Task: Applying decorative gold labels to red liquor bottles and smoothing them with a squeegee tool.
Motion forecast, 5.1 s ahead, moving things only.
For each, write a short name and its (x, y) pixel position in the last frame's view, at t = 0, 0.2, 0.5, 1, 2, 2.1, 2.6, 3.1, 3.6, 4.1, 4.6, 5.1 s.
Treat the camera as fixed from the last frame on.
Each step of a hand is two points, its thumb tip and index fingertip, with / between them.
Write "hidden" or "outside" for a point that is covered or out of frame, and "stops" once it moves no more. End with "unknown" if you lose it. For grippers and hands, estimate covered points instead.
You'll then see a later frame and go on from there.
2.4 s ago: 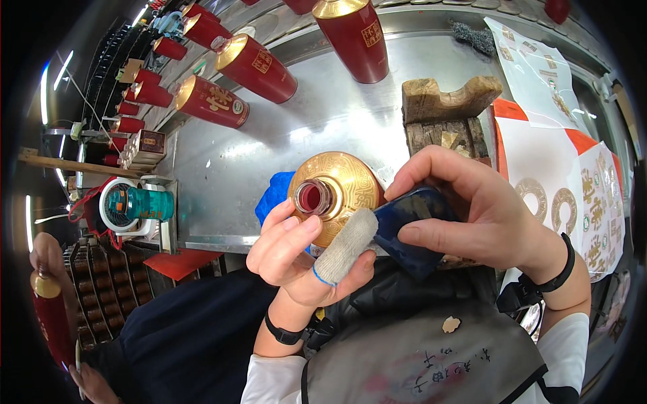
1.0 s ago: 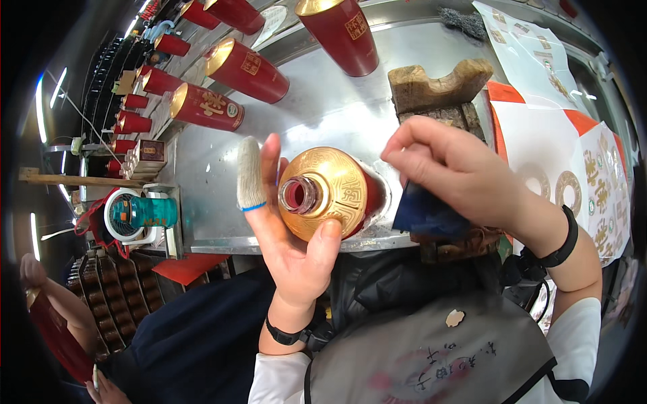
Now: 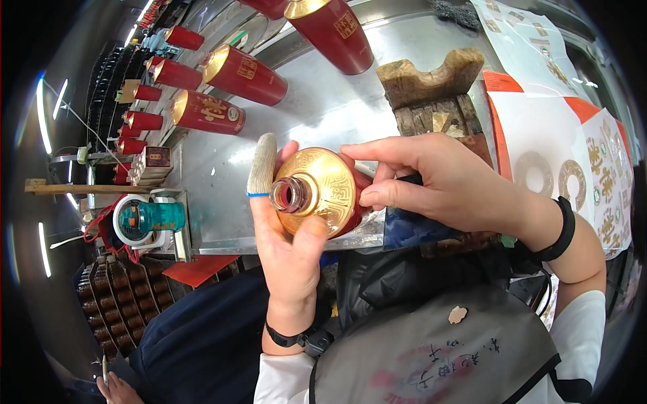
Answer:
dark blue squeegee: (417, 220) (414, 222) (411, 225) (410, 225) (409, 226) (409, 226) (400, 256) (405, 247) (401, 247) (404, 249) (408, 244) (417, 240)
left hand: (324, 212)/(265, 148) (325, 206)/(263, 158) (337, 211)/(272, 160) (325, 205)/(268, 156) (329, 209)/(267, 155) (328, 208)/(268, 155) (304, 212)/(263, 159) (293, 221)/(277, 156) (285, 215)/(276, 155) (255, 215)/(287, 155) (288, 212)/(287, 156) (300, 209)/(290, 151)
right hand: (372, 199)/(345, 154) (370, 200)/(343, 153) (369, 199)/(343, 153) (368, 202)/(344, 154) (368, 205)/(345, 157) (368, 204)/(345, 157) (348, 234)/(334, 151) (349, 222)/(337, 150) (348, 219)/(335, 150) (353, 232)/(338, 153) (355, 225)/(341, 152) (355, 216)/(352, 148)

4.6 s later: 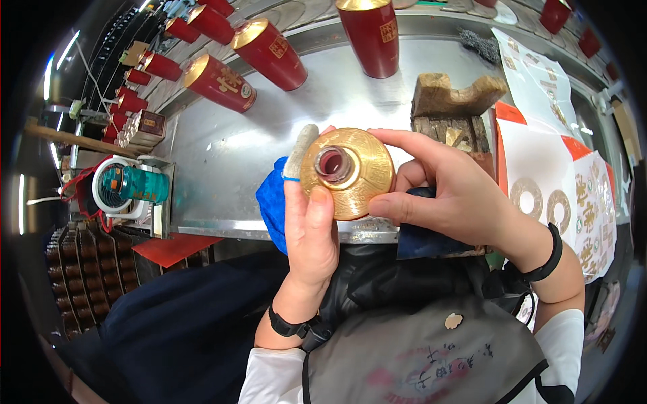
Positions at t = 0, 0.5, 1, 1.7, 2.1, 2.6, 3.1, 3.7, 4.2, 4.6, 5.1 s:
red liquor bottle with gold shoulder: (348, 174) (356, 173) (360, 172) (361, 170) (361, 170) (370, 179) (377, 175) (378, 175) (386, 175) stops
dark blue squeegee: (425, 236) (435, 232) (441, 230) (442, 232) (443, 231) (399, 230) (378, 233) (379, 237) (382, 221) (377, 221) (373, 238)
left hand: (317, 185)/(315, 134) (329, 186)/(319, 130) (321, 176)/(328, 127) (338, 195)/(326, 129) (357, 220)/(324, 129) (398, 220)/(346, 127) (404, 213)/(344, 132) (408, 210)/(342, 131) (420, 215)/(347, 143) (421, 209)/(345, 147) (425, 211)/(335, 151)
right hand: (378, 211)/(370, 141) (381, 201)/(380, 140) (389, 197)/(387, 136) (390, 198)/(388, 133) (401, 194)/(390, 136) (426, 241)/(390, 210) (415, 271)/(384, 244) (412, 276)/(378, 260) (420, 271)/(378, 243) (421, 270)/(373, 244) (421, 273)/(368, 248)

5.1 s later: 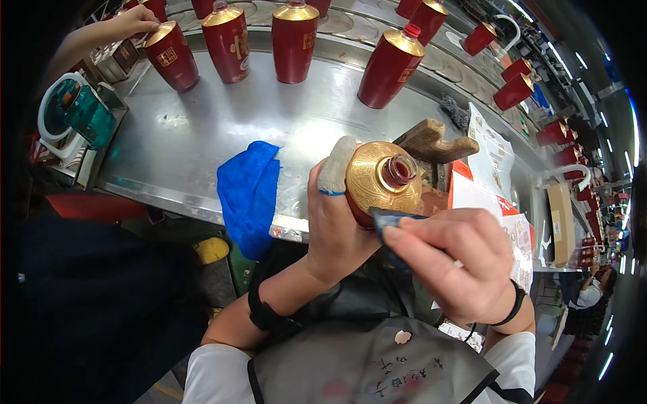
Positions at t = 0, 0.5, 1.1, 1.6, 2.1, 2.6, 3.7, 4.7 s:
dark blue squeegee: (395, 226) (406, 245) (389, 257) (438, 233) (391, 243) (430, 235) (414, 237) (410, 220)
left hand: (403, 222)/(348, 149) (367, 231)/(370, 121) (400, 229)/(374, 132) (383, 231)/(356, 120) (404, 233)/(372, 132) (405, 232)/(358, 130) (384, 234)/(384, 149) (391, 232)/(376, 123)
right hand: (424, 262)/(404, 230) (426, 260)/(420, 234) (417, 271)/(409, 246) (437, 255)/(439, 220) (413, 272)/(400, 240) (428, 255)/(422, 216) (425, 250)/(414, 224) (415, 232)/(402, 201)

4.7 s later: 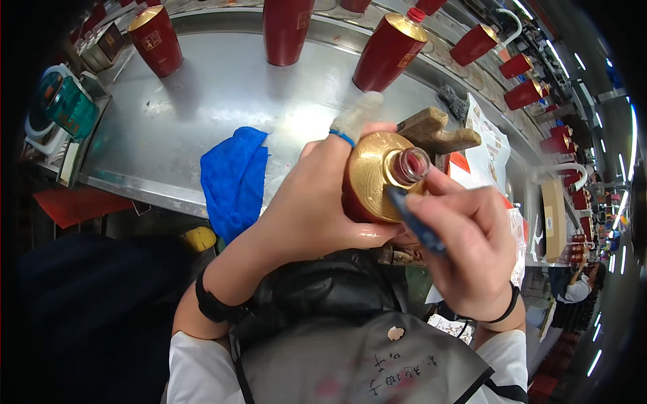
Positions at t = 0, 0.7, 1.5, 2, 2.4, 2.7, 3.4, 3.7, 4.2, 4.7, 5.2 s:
dark blue squeegee: (414, 220) (411, 239) (395, 226) (427, 230) (432, 225) (439, 234) (397, 242) (396, 230) (397, 235) (398, 238) (407, 238)
left hand: (390, 229)/(378, 110) (404, 225)/(376, 131) (403, 206)/(353, 110) (408, 212)/(348, 109) (380, 229)/(366, 111) (389, 209)/(365, 115) (401, 212)/(356, 122) (399, 207)/(354, 120) (399, 201)/(349, 119) (399, 201)/(352, 118) (403, 207)/(356, 125)
right hand: (417, 232)/(409, 201) (415, 253)/(400, 234) (416, 239)/(397, 216) (428, 233)/(419, 209) (432, 228)/(420, 204) (428, 235)/(420, 211) (405, 242)/(386, 220) (405, 236)/(390, 216) (403, 237)/(392, 220) (401, 239)/(390, 218) (411, 243)/(402, 218)

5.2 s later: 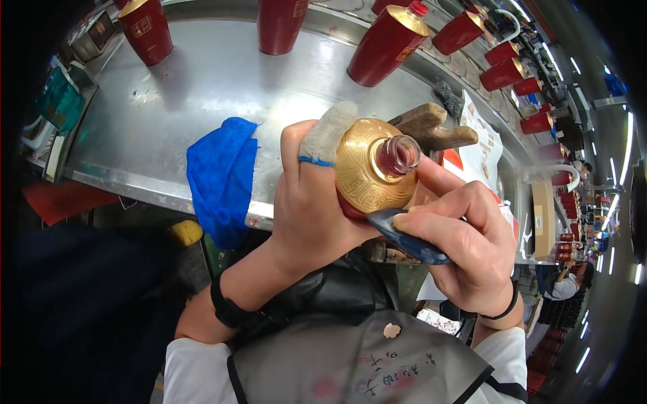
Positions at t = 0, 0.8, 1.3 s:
dark blue squeegee: (406, 238) (398, 224) (471, 192)
left hand: (400, 205)/(355, 117) (390, 200)/(353, 118) (358, 240)/(340, 162)
right hand: (410, 243)/(403, 218) (406, 234)/(390, 211) (458, 160)/(443, 131)

